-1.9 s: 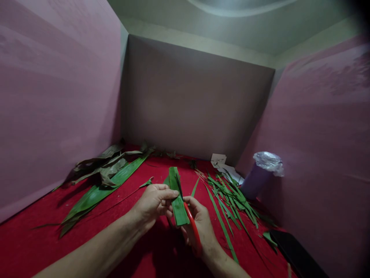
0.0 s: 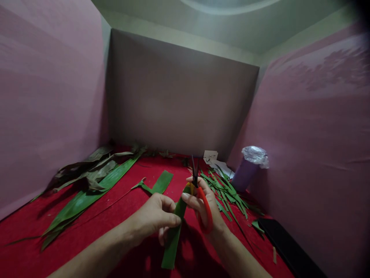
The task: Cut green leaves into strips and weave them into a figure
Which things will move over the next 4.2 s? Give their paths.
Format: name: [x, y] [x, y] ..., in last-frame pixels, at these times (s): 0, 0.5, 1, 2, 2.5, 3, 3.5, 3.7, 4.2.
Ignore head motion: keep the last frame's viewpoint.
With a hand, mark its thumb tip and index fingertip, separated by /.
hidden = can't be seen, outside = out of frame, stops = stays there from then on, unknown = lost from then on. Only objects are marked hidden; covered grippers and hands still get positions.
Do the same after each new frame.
red and yellow handled scissors: [198, 192] [205, 186] [208, 186] [192, 195] [193, 194] [194, 191] [199, 195] stops
folded green leaf piece: [176, 225] [180, 215] [182, 205] [166, 184] [167, 182] [162, 186] [168, 197] [170, 201] [168, 206]
left hand: [185, 220]/[179, 224] [185, 210]/[180, 220] [184, 209]/[180, 213] [163, 176]/[160, 183] [169, 182]/[169, 182] [165, 181]/[164, 182] [170, 188]/[167, 191] [173, 191]/[169, 194] [172, 186]/[167, 194]
right hand: [184, 194]/[190, 181] [192, 186]/[196, 179] [197, 184]/[201, 176] [180, 196]/[186, 184] [180, 195]/[187, 185] [194, 197]/[194, 186] [184, 198]/[179, 188] [178, 208]/[168, 206] [176, 210]/[165, 207]

